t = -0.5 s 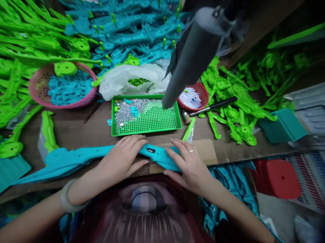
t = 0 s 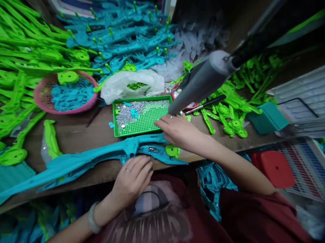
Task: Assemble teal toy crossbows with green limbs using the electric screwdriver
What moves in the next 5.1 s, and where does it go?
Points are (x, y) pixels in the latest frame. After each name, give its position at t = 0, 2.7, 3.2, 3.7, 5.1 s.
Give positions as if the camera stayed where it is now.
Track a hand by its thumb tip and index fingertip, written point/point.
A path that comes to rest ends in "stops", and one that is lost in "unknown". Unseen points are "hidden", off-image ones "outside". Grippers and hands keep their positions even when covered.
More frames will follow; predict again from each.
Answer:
teal crossbow top shell: (127, 146) hidden hidden hidden (136, 139)
teal crossbow bottom shell: (129, 155) (55, 198) (55, 198) (88, 176) (119, 155)

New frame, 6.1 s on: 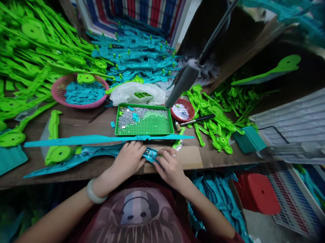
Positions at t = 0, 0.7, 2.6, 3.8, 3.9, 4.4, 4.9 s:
teal crossbow top shell: (135, 138) (135, 138) (135, 138) hidden hidden (139, 127) (126, 147)
teal crossbow bottom shell: (127, 151) (126, 151) (127, 151) (109, 158) (124, 154) (124, 157) (124, 157)
left hand: (143, 155)/(144, 152) (143, 155)/(145, 151) (143, 155)/(145, 151) (111, 164)/(117, 158) (132, 164)/(132, 157) (129, 179)/(131, 169) (101, 186)/(107, 180)
right hand: (154, 162)/(154, 160) (154, 154)/(153, 157) (155, 157)/(152, 157) unknown

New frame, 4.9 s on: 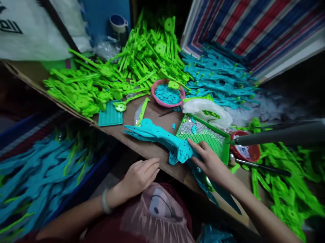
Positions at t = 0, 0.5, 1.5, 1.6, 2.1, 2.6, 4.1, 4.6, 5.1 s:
teal crossbow top shell: (182, 150) (178, 150) (181, 149) (181, 149) (177, 159) (169, 157) (175, 162) stops
left hand: (158, 170)/(161, 167) (158, 172)/(160, 171) (152, 170)/(155, 169) (140, 158)/(142, 154) (124, 153)/(128, 144) (126, 157)/(132, 153) (125, 154)/(127, 151) unknown
right hand: (191, 156)/(187, 139) (188, 155)/(182, 140) (190, 154)/(185, 139) (190, 154)/(185, 138) (193, 160)/(184, 146) (197, 166)/(185, 151) (186, 170)/(181, 152) (186, 168)/(185, 155) (227, 195)/(225, 190)

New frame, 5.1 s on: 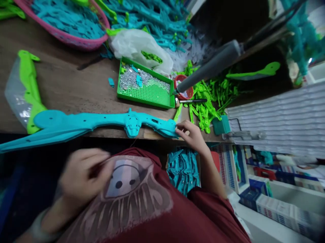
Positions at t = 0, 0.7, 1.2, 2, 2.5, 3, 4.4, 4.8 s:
teal crossbow top shell: (131, 123) (141, 120) (157, 113) (159, 111) (145, 115) (129, 122) (137, 115) (138, 116)
grey electric screwdriver: (209, 68) (209, 68) (209, 68) (209, 68) (209, 68) (209, 68) (185, 60) (193, 61)
green limb with clear blade: (178, 113) (174, 116) (184, 114) (185, 114) (179, 114) (187, 116) (177, 114) (177, 114)
right hand: (178, 129)/(176, 127) (180, 120)/(175, 113) (182, 133)/(177, 131) (188, 130)/(186, 125) (178, 128)/(174, 122) (187, 115)/(188, 103) (160, 56)/(166, 54) (167, 53)/(174, 50)

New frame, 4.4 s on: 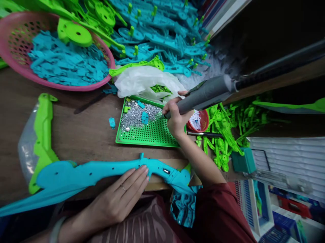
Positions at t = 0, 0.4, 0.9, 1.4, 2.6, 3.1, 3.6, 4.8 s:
grey electric screwdriver: (203, 95) (213, 101) (221, 123) (233, 155) (234, 107) outside (250, 127) hidden
left hand: (136, 198)/(148, 181) (138, 196)/(149, 179) (137, 197)/(148, 185) (137, 196)/(148, 182) (138, 186)/(149, 174) (137, 189)/(149, 176) (136, 187)/(148, 175) (138, 187)/(147, 175)
right hand: (171, 101)/(179, 95) (180, 104)/(190, 97) unknown

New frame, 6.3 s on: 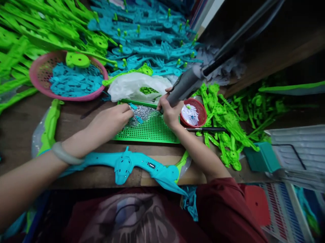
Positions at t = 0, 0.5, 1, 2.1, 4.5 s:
teal crossbow top shell: (123, 164) (116, 166) (116, 161) (119, 159) (128, 167)
grey electric screwdriver: (184, 86) (180, 86) (175, 79) (172, 78) hidden
small teal cover plate: (143, 130) (150, 146) (160, 166) (159, 165) hidden
left hand: (128, 116)/(131, 119) (156, 161)/(159, 163) (153, 170)/(158, 172) (145, 171)/(163, 169) (158, 185)/(165, 174)
right hand: (161, 97)/(166, 91) (160, 94)/(164, 89) (158, 93)/(161, 87) (156, 93)/(160, 86) unknown

